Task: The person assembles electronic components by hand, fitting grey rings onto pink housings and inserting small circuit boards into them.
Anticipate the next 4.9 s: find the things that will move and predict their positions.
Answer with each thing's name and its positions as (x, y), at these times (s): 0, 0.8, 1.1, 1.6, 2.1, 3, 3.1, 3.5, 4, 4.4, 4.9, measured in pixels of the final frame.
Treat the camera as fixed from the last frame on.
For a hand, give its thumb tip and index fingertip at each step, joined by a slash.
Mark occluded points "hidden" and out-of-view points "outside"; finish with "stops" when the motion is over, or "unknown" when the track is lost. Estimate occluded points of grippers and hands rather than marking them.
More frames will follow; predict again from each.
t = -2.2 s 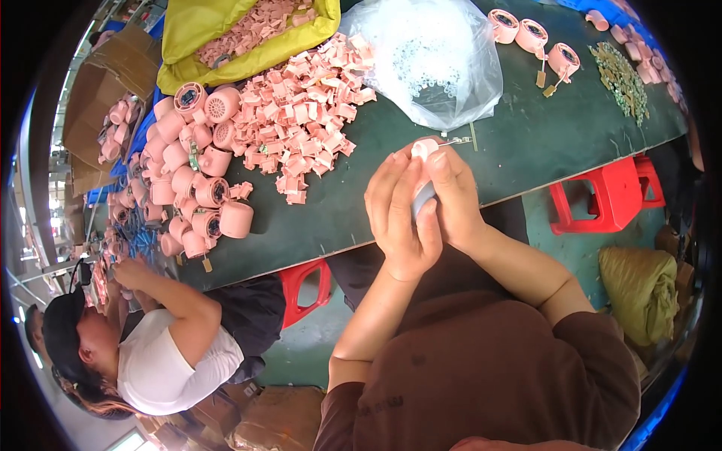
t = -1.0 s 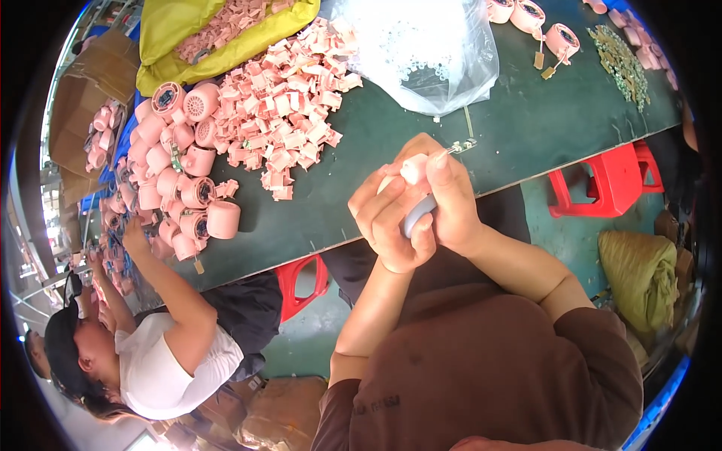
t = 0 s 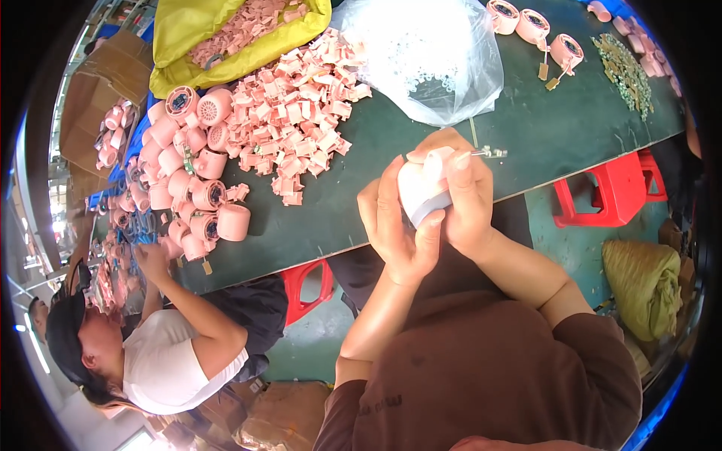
pink housing with grey ring and wired circuit board: (425, 189) (443, 194) (425, 185) (414, 209) (416, 220) (376, 196) (374, 194) (373, 186) (372, 191) (209, 203) (147, 181)
left hand: (451, 208)/(398, 161) (459, 215)/(405, 175) (439, 215)/(395, 171) (410, 246)/(379, 189) (417, 243)/(387, 202) (336, 188)/(366, 161) (340, 189)/(367, 165) (340, 192)/(373, 163) (354, 192)/(364, 163) (211, 206)/(209, 190) (154, 169)/(142, 168)
right hand: (466, 155)/(417, 166) (477, 132)/(419, 170) (468, 134)/(411, 162) (424, 228)/(399, 185) (431, 226)/(415, 190) (414, 174)/(385, 149) (408, 178)/(383, 154) (380, 205)/(379, 150) (398, 198)/(384, 148) (405, 179)/(392, 170) (394, 185)/(387, 184)

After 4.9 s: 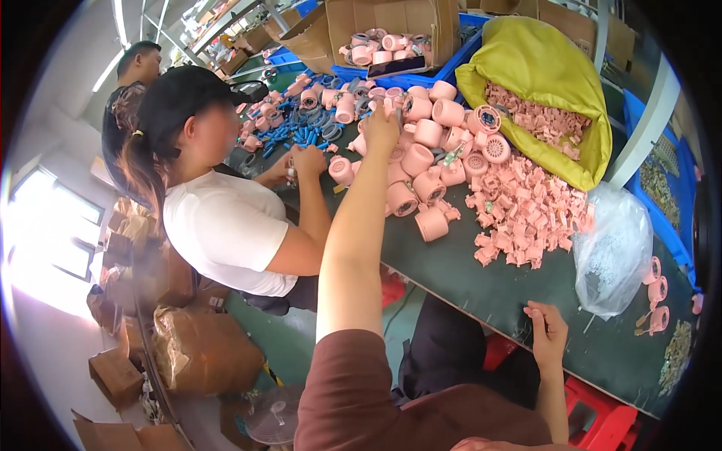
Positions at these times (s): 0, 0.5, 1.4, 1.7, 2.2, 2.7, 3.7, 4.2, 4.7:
left hand: (394, 111)/(383, 97) (410, 145)/(389, 122) (432, 232)/(422, 221) (430, 231)/(427, 222) (431, 229)/(430, 226) (442, 228)/(437, 227) (417, 242)/(419, 231) (423, 246)/(426, 234) (418, 255)/(424, 245)
right hand: (537, 311)/(532, 306) (536, 314)/(533, 308) (539, 299)/(536, 291) (532, 297)/(529, 289) (522, 301)/(521, 296) (530, 294)/(533, 283) (511, 322)/(515, 323) (517, 346)/(519, 332) (513, 345)/(520, 323)

